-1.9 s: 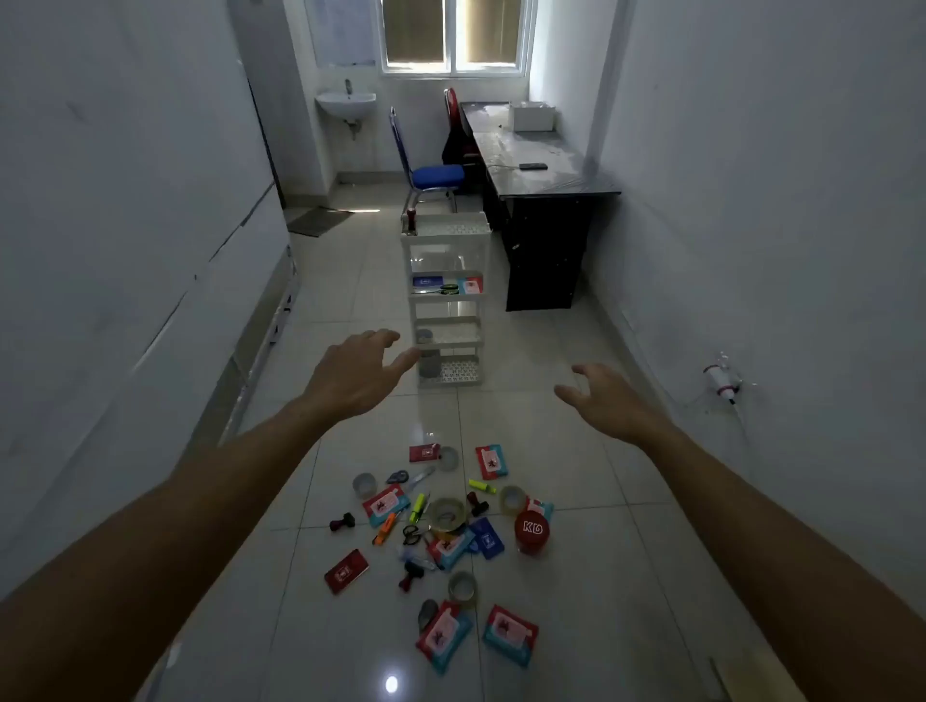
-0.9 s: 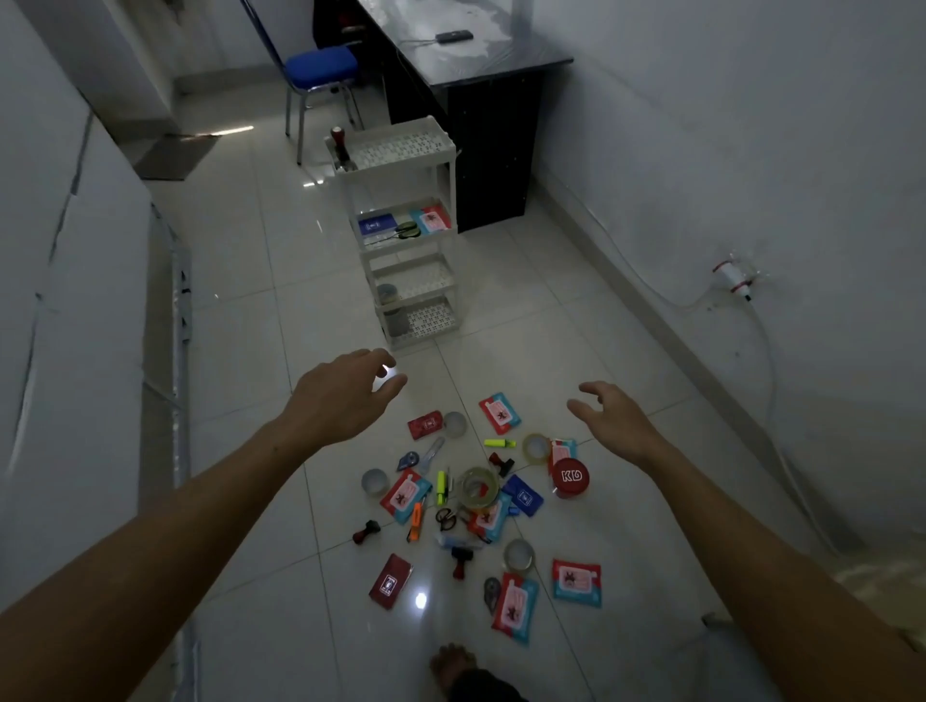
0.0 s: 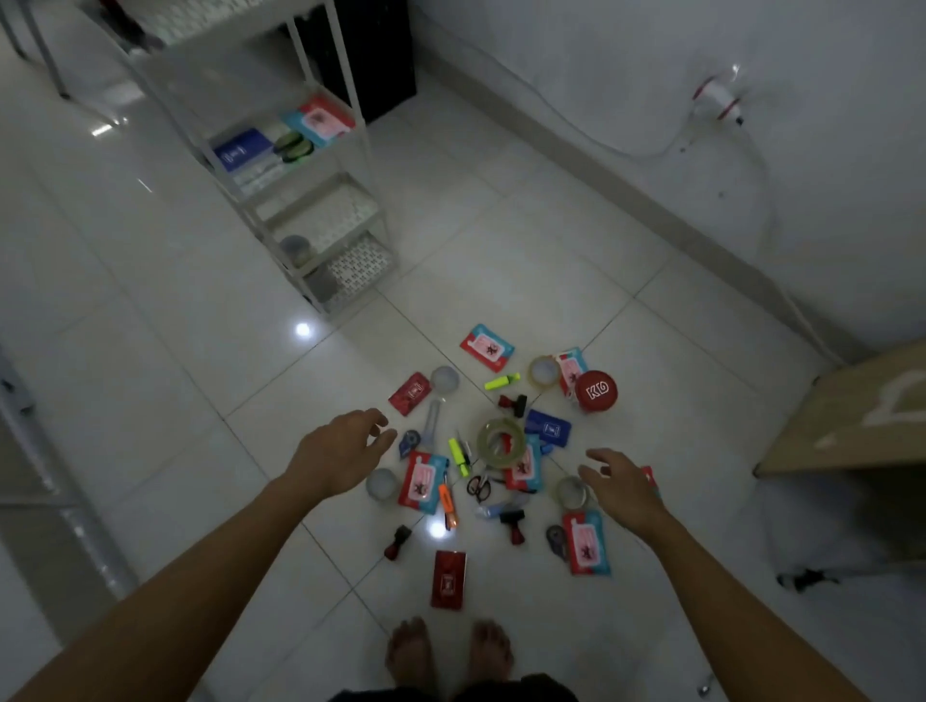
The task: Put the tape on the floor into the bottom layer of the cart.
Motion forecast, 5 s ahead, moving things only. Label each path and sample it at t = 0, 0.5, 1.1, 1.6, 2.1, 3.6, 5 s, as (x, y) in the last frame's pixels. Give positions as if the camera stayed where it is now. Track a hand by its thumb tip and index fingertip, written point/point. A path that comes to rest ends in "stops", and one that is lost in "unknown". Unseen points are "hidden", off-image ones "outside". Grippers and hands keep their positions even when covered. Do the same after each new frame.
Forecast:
clear tape roll: (382, 485) (385, 483) (389, 480) (415, 427) (415, 395) (311, 247) (299, 253)
yellowish clear tape roll: (573, 495) (573, 495) (563, 488) (543, 436) (510, 396) (371, 254) (323, 234)
left hand: (394, 427)/(385, 420) (422, 467)/(412, 465) (401, 493)/(381, 467) (427, 445)/(410, 410) (432, 411)/(412, 376) (304, 221)/(272, 204) (369, 268)/(369, 255)
right hand: (581, 469)/(588, 453) (575, 495)/(587, 485) (549, 502)/(571, 474) (528, 445)/(553, 414) (496, 414)/(526, 378) (355, 267)/(382, 237) (404, 294)/(411, 273)

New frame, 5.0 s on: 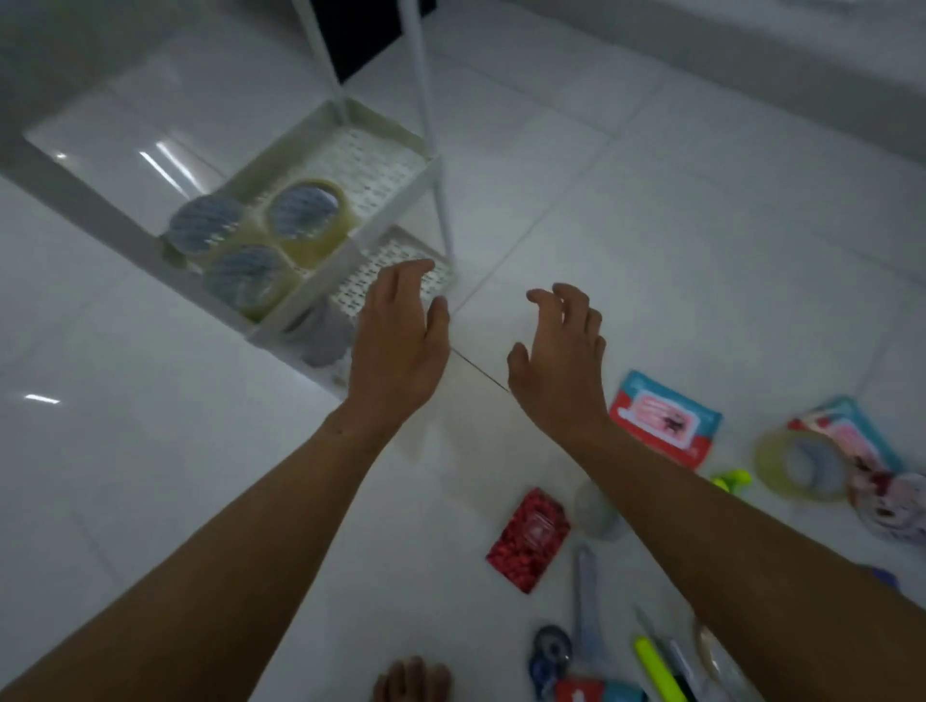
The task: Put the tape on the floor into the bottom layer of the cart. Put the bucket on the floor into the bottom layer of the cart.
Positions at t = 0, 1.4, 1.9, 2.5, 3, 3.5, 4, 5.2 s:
clear tape roll: (598, 508) (596, 398) (332, 160) hidden hidden hidden (287, 174) (287, 174)
yellowish tape roll: (802, 465) (776, 413) (557, 306) (371, 153) (348, 136) (367, 163) stops
small bucket with red lid: (894, 504) (894, 504) (894, 504) (894, 504) (894, 504) (894, 504) (894, 504) outside
left hand: (436, 298)/(430, 263) (608, 437)/(608, 353) (379, 200)/(306, 134) (291, 118)/(230, 101) (309, 153)/(281, 149) (346, 156)/(330, 142) (585, 355)/(571, 324) (726, 505)/(717, 452)
right hand: (522, 349)/(532, 295) (791, 475)/(786, 451) (584, 344)/(582, 324) (396, 171)/(387, 141) (373, 143)/(367, 121) (426, 246)/(404, 198) (652, 456)/(638, 426) (917, 539)/(924, 522)

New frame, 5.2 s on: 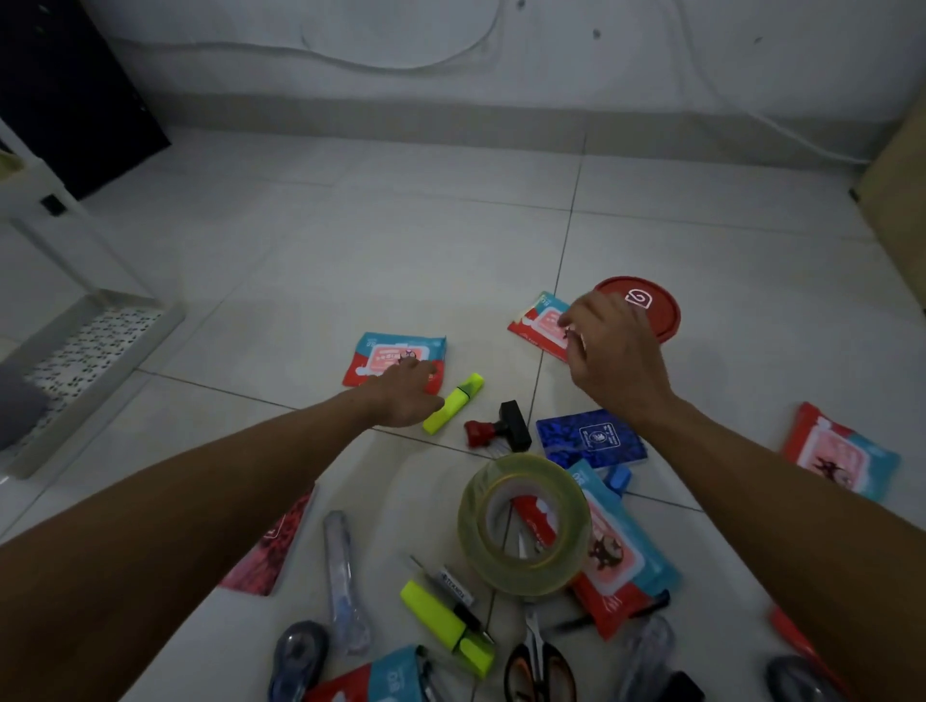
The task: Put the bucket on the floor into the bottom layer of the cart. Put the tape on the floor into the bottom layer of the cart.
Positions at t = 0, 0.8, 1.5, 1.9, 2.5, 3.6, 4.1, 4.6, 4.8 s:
small bucket with red lid: (637, 310) (620, 323) (396, 290) (194, 311) (59, 328) (48, 333) stops
left hand: (444, 396)/(432, 359) (424, 407)/(416, 379) (191, 412)/(180, 387) (117, 415)/(69, 384) (110, 423)/(97, 408) (110, 423)/(91, 403) (328, 433)/(330, 419) (499, 516)/(476, 515) (487, 507)/(475, 506)
right hand: (569, 338)/(567, 322) (593, 341)/(650, 296) (384, 324)/(417, 275) (172, 350)/(192, 289) (17, 361)/(35, 300) (196, 361)/(187, 332) (465, 414)/(456, 395) (532, 497)/(548, 484) (517, 491)/(535, 470)

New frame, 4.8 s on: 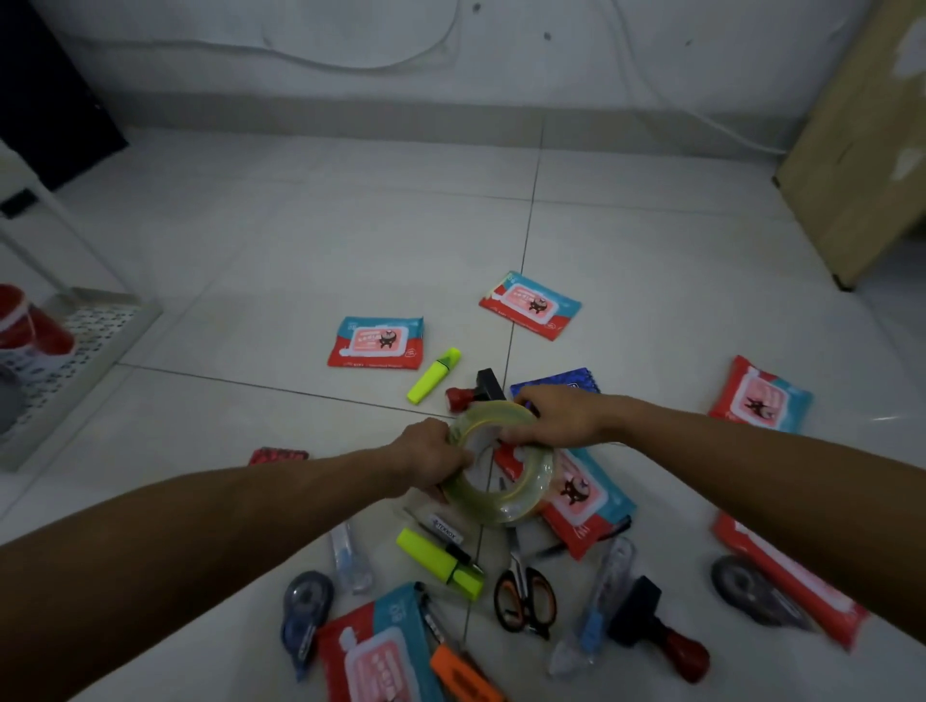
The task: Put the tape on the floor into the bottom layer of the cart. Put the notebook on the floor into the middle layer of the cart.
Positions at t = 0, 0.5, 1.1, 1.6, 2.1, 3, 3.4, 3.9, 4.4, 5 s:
yellow and black striped tape roll: (496, 462) (374, 319) (259, 271) (151, 300) (39, 282) (49, 285) (59, 289) stops
red spiral notebook: (278, 457) (278, 457) (278, 457) (278, 457) (278, 457) (278, 457) (278, 457) (278, 457) (278, 457) (261, 508)
left hand: (470, 455)/(460, 458) (354, 338)/(341, 320) (172, 392)/(150, 367) (105, 384)/(74, 362) (118, 401)/(101, 383) (121, 402)/(103, 383) (121, 401)/(103, 384) (241, 370)/(228, 347) (313, 463)/(288, 420) (303, 464)/(259, 431)
right hand: (496, 436)/(510, 421) (384, 343)/(412, 309) (264, 303)/(299, 274) (160, 328)/(182, 295) (49, 306)/(73, 276) (61, 307)/(89, 259) (160, 338)/(173, 303) (372, 338)/(380, 318) (548, 342)/(541, 342) (593, 385)/(595, 384)

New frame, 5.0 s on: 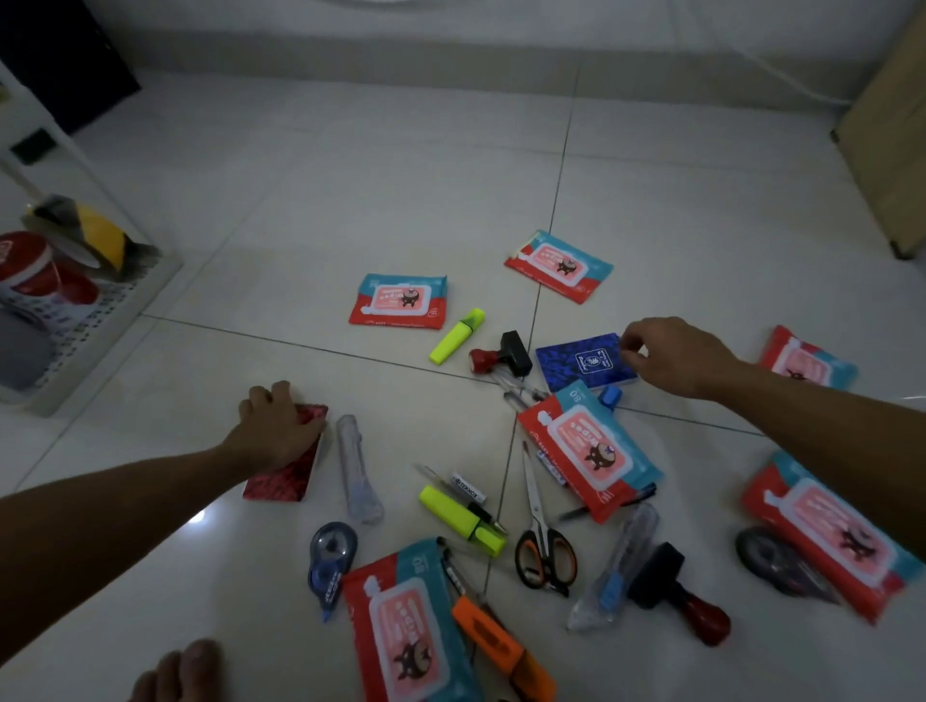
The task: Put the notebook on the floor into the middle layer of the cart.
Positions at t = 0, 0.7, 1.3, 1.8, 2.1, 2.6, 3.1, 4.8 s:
red spiral notebook: (287, 460) (368, 363) (442, 315) (495, 308) (499, 301) (497, 317) hidden hidden
blue spiral notebook: (584, 362) (582, 361) (625, 302) (615, 290) (605, 287) (553, 305) (566, 316) (480, 398)
red and teal wet wipes pack: (590, 449) (590, 449) (590, 449) (590, 449) (590, 449) (590, 449) (590, 449) (606, 425)
left hand: (327, 419)/(283, 386) (396, 390)/(366, 322) (465, 338)/(449, 254) (505, 363)/(464, 237) (527, 347)/(465, 229) (513, 295)/(531, 286) (561, 318)/(574, 294) (475, 402)/(482, 390)
right hand: (625, 351)/(626, 350) (589, 358)/(636, 348) (650, 266)/(650, 277) (641, 260)/(633, 258) (627, 251)/(615, 251) (575, 263)/(570, 265) (678, 254)/(672, 253) (582, 405)/(593, 371)

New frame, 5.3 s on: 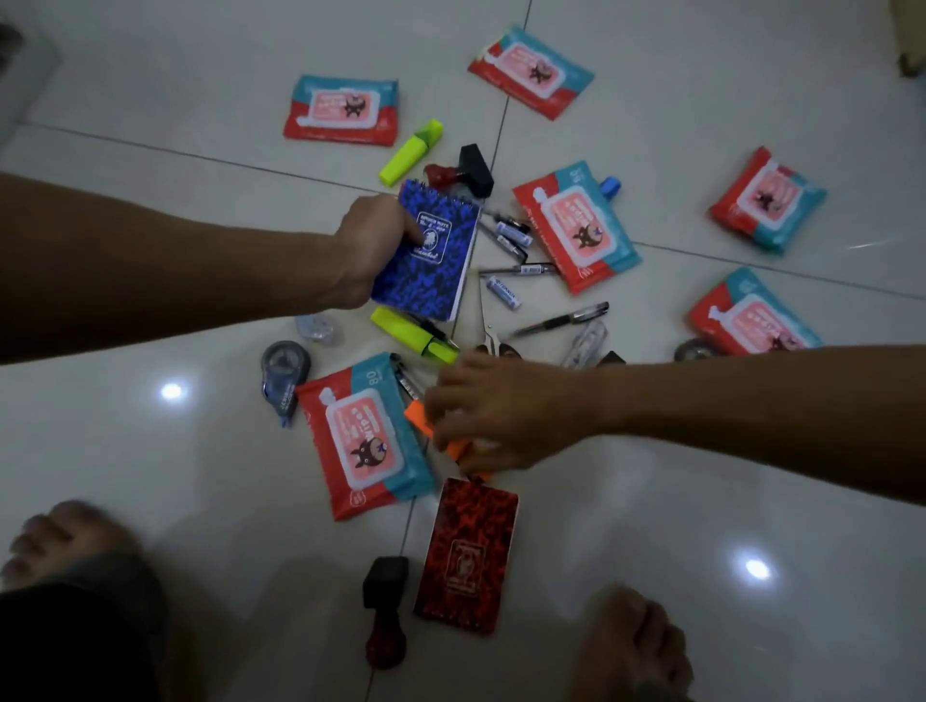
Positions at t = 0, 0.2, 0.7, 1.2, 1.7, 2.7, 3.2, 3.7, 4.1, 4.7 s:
blue spiral notebook: (425, 215) (422, 218) (413, 226) (389, 220) (369, 202) (137, 15) hidden hidden hidden hidden
red spiral notebook: (467, 554) (467, 554) (462, 428) (458, 400) (463, 413) (183, 31) outside outside outside hidden
right hand: (463, 466)/(442, 436) (471, 517)/(424, 475) (477, 379)/(453, 351) (495, 399)/(442, 338) (475, 380)/(450, 361) (228, 84)/(215, 7) outside/(124, 10) outside outside unknown

